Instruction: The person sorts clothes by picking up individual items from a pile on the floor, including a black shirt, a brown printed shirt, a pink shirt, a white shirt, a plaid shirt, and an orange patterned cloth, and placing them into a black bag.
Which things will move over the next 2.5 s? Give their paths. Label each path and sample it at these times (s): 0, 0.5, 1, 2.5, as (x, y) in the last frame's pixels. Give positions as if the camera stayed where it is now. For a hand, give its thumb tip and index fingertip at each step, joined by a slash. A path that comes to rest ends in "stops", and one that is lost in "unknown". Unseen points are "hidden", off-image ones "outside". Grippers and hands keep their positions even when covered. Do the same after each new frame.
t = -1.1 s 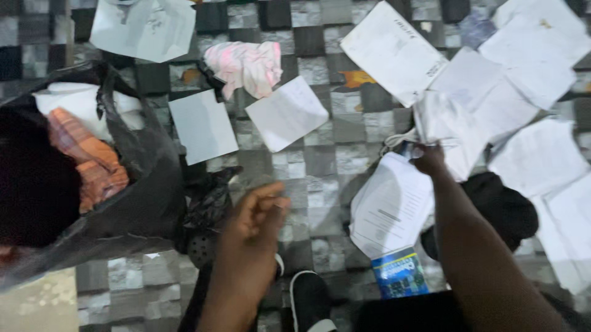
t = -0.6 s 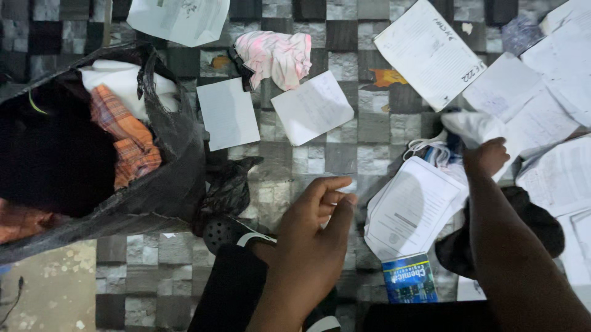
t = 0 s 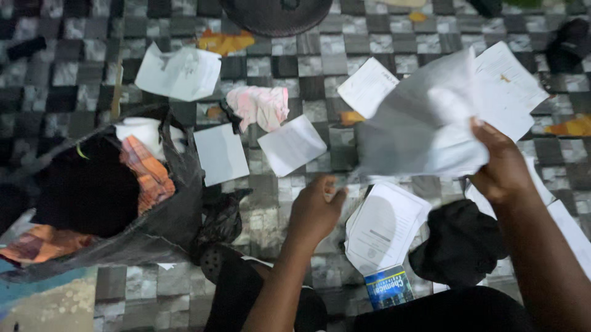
white garment: (425, 120) (368, 123) (343, 134) (318, 161)
left hand: (348, 192)/(332, 177) (343, 183)/(323, 157) (350, 170)/(355, 162) (319, 159)/(329, 142)
right hand: (478, 120)/(461, 114) (440, 88)/(406, 80) (457, 100)/(431, 71) (381, 155)/(336, 163)

